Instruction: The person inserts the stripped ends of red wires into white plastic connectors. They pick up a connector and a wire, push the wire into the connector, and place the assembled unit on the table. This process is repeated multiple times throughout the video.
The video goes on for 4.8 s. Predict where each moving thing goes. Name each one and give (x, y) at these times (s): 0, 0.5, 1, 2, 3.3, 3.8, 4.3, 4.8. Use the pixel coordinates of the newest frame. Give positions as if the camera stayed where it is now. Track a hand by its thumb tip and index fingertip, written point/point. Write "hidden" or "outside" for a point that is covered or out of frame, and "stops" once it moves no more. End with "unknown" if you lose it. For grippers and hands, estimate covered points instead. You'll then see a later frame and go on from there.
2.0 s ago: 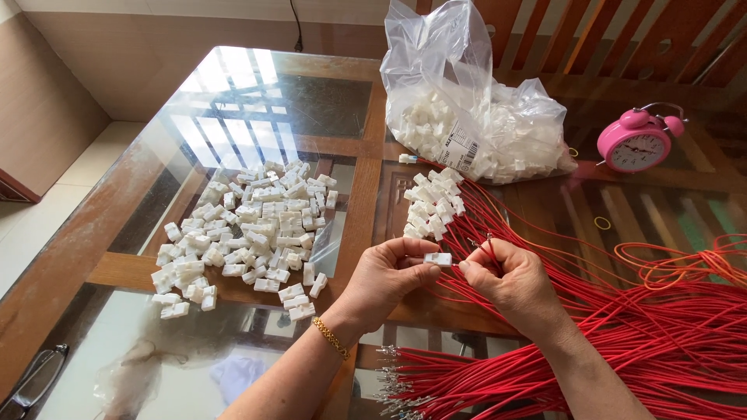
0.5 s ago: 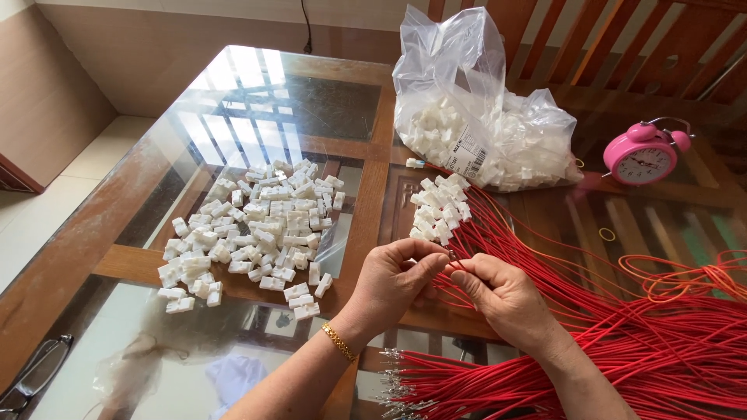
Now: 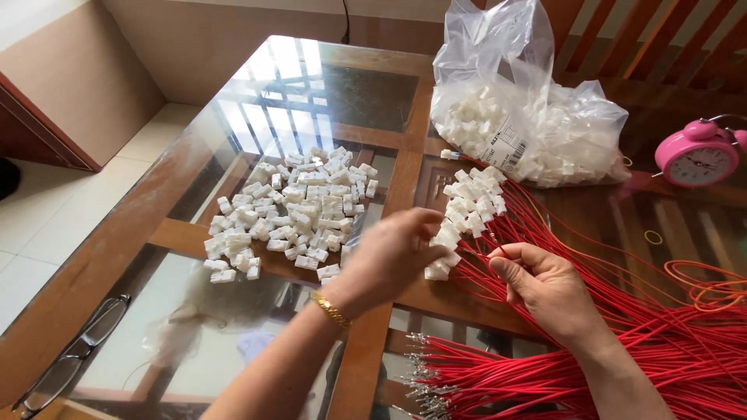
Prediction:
red wire: (486, 259) (480, 261) (502, 256) (503, 260) stops
red wire: (500, 246) (493, 253) (529, 243) (528, 251) (525, 252) stops
left hand: (452, 254)/(443, 222) (367, 276)/(357, 268) (458, 228)/(461, 224) (470, 241)/(472, 237) (467, 242)/(474, 241) (471, 246)/(477, 243) stops
right hand: (494, 263)/(488, 262) (485, 263)/(480, 263) (510, 263)/(508, 268) (506, 269)/(507, 272) (506, 270)/(506, 275) (502, 273)/(501, 276) (500, 275)/(501, 276) (503, 268)/(500, 267)

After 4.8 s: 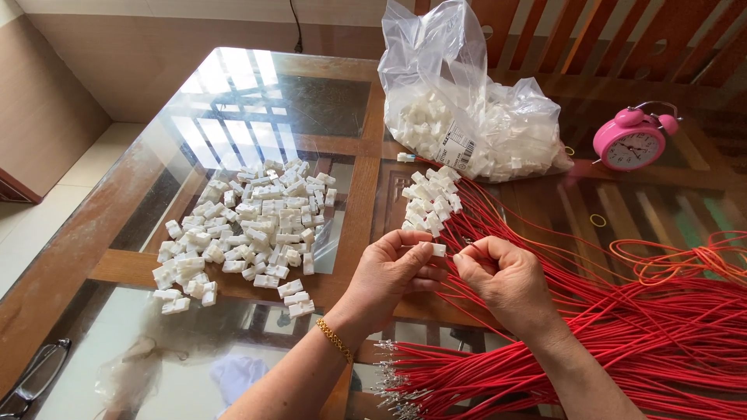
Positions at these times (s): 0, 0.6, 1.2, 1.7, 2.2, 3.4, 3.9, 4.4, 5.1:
white plastic connector: (437, 250) (430, 248) (436, 252) (435, 252) (438, 252) (438, 253) (443, 257) (430, 245) (398, 279)
red wire: (455, 258) (457, 258) (455, 259) (455, 258) (455, 258) (457, 258) (457, 260) (458, 258) (428, 291)
red wire: (473, 246) (477, 247) hidden hidden hidden hidden hidden (486, 231) (429, 264)
left hand: (428, 245)/(432, 239) (421, 241)/(425, 237) (427, 246)/(431, 240) (425, 245)/(431, 242) (428, 248)/(433, 243) (428, 247)/(435, 241) (435, 252)/(440, 247) (426, 244)/(425, 235) (311, 277)/(315, 250)
right hand: (460, 264)/(457, 263) (457, 267)/(455, 266) (456, 267)/(455, 264) (455, 265)/(456, 261) (452, 264)/(452, 264) (460, 268)/(460, 268) (455, 266)/(455, 265) (470, 236)/(461, 248) (430, 278)/(426, 279)

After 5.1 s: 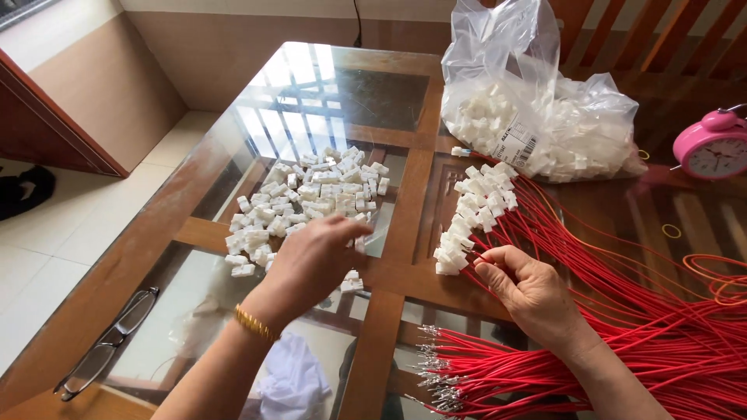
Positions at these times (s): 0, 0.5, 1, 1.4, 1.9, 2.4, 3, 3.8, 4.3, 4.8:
white plastic connector: hidden hidden (442, 239) (459, 245) (466, 238) (468, 241) (475, 242) (479, 250) stops
white plastic connector: (351, 285) (390, 258) (432, 231) (435, 234) (445, 241) (444, 244) (440, 242) (444, 246) stops
red wire: (480, 257) (482, 260) (506, 246) (499, 246) (503, 245) (505, 244) (512, 249) (508, 256) (502, 260) (503, 261)
left hand: (365, 256)/(370, 232) (366, 289)/(370, 281) (429, 216)/(452, 213) (451, 233)/(458, 221) (464, 246)/(471, 218) (470, 253)/(470, 235) (464, 243)/(471, 234) (469, 250)/(476, 242) (471, 248)/(476, 243) (475, 253)/(478, 246)
right hand: (480, 270)/(475, 271) (481, 272)/(476, 271) (505, 253)/(499, 254) (504, 256)/(493, 250) (510, 252)/(504, 251) (511, 251)/(505, 252) (517, 254)/(520, 263) (510, 261)/(514, 271) (506, 263)/(509, 274) (507, 264)/(508, 275)

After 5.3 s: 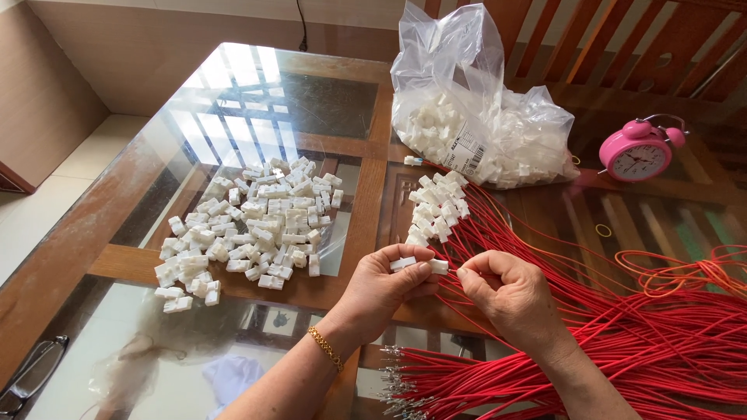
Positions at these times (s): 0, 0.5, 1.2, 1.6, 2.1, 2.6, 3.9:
white plastic connector: (438, 267) (435, 263) (437, 265) (439, 267) (440, 270) (445, 249) (419, 259)
red wire: (459, 272) (462, 269) (459, 270) (459, 273) (458, 274) (467, 253) (451, 279)
left hand: (430, 265)/(431, 257) (426, 263)/(427, 255) (428, 265)/(430, 257) (430, 266)/(434, 259) (433, 269)/(435, 263) (424, 258)/(430, 246) (397, 239)/(410, 228)
right hand: (461, 274)/(461, 282) (466, 272)/(468, 284) (463, 274)/(467, 285) (463, 276)/(465, 286) (460, 277)/(463, 288) (468, 259)/(463, 257) (444, 357)/(441, 346)

